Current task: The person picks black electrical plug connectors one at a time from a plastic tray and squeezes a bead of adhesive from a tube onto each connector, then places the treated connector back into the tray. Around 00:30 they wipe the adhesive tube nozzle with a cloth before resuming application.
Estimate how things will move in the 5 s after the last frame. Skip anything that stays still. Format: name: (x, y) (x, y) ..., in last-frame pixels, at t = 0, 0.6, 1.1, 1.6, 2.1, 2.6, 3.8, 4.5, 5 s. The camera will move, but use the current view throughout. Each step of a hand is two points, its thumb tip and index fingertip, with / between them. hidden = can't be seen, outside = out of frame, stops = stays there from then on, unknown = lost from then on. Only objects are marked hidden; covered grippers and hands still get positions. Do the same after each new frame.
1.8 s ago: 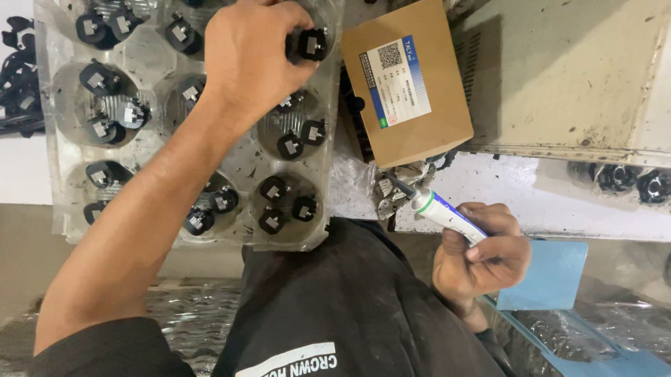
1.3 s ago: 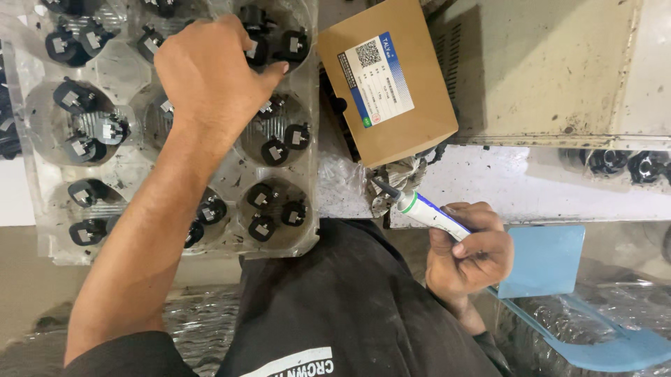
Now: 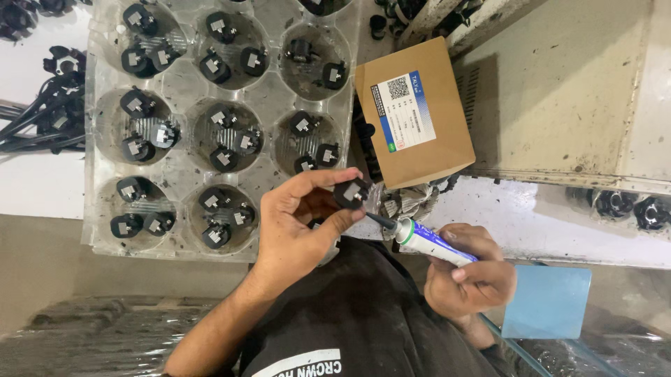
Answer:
white and blue adhesive tube: (430, 243) (420, 244) (420, 245) (419, 245) (414, 245) (424, 246) (439, 235) (417, 255) (354, 276)
black plug connector: (351, 194) (351, 205) (352, 204) (350, 202) (356, 208) (366, 219) (307, 82) stops
black plug connector: (300, 50) (300, 50) (300, 50) (300, 50) (300, 50) (300, 50) (300, 50) (300, 48) (287, 32)
left hand: (355, 213)/(349, 175) (350, 219)/(351, 179) (352, 222)/(353, 179) (350, 221)/(352, 179) (360, 223)/(357, 188) (359, 236)/(366, 202) (318, 96)/(294, 75) (302, 56)/(309, 35) (277, 45)/(289, 14)
right hand: (433, 242)/(467, 264) (424, 245)/(453, 270) (428, 241)/(450, 269) (429, 244)/(448, 271) (420, 246)/(449, 277) (429, 246)/(455, 274) (443, 243)/(471, 265) (417, 265)/(443, 289) (353, 292)/(371, 322)

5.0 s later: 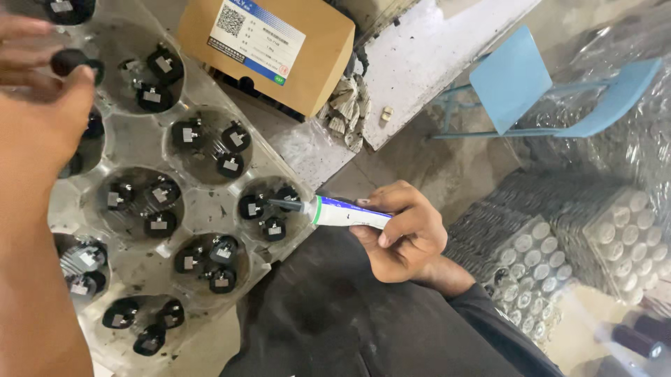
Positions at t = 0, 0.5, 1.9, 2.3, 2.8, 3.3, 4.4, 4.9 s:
white and blue adhesive tube: (344, 214) (262, 256) (225, 329) (221, 329) (219, 329) (209, 326) (335, 200) (349, 154)
black plug connector: (75, 66) (141, 286) (114, 348) (111, 343) (138, 343) (135, 337) (108, 63) (110, 64)
left hand: (82, 88)/(54, 47) (148, 312)/(128, 264) (146, 349)/(99, 324) (140, 344)/(95, 320) (153, 356)/(124, 321) (136, 357)/(132, 313) (112, 77)/(95, 41) unknown
right hand: (355, 225)/(386, 233) (281, 273)/(307, 265) (233, 320)/(258, 341) (226, 324)/(255, 341) (221, 333)/(257, 341) (210, 324)/(246, 340) (339, 208)/(375, 212) (354, 161)/(387, 161)

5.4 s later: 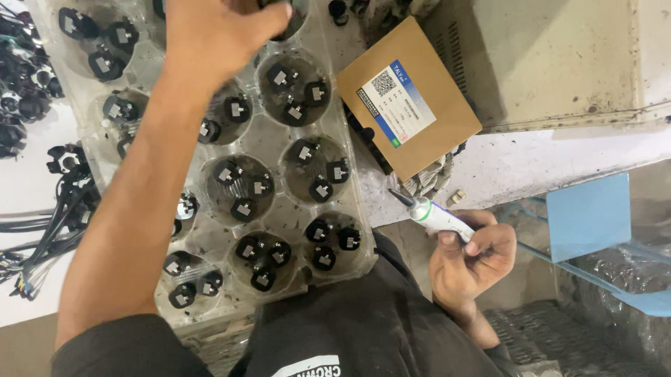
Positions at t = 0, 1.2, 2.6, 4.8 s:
white and blue adhesive tube: (440, 219) (382, 282) (386, 287) (421, 254)
black plug connector: (273, 4) (301, 254) (318, 265) hidden
left hand: (277, 30)/outside (306, 268)/(293, 234) (318, 281)/(313, 243) unknown
right hand: (444, 234)/(469, 245) (387, 278)/(414, 306) (391, 285)/(421, 308) (421, 260)/(452, 281)

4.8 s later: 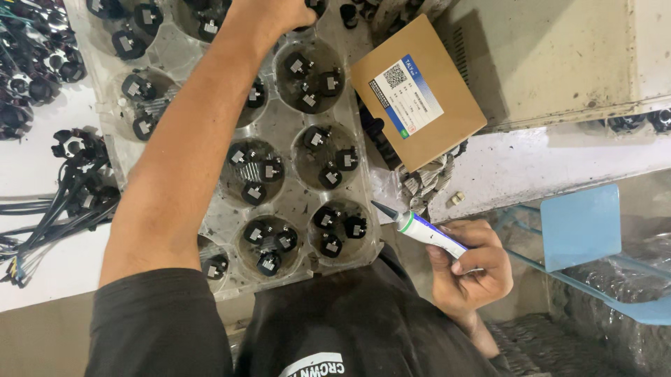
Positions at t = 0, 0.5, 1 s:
white and blue adhesive tube: (430, 235) (425, 230) (436, 220)
right hand: (430, 241)/(460, 260) (426, 239)/(454, 259) (440, 238)/(467, 245)

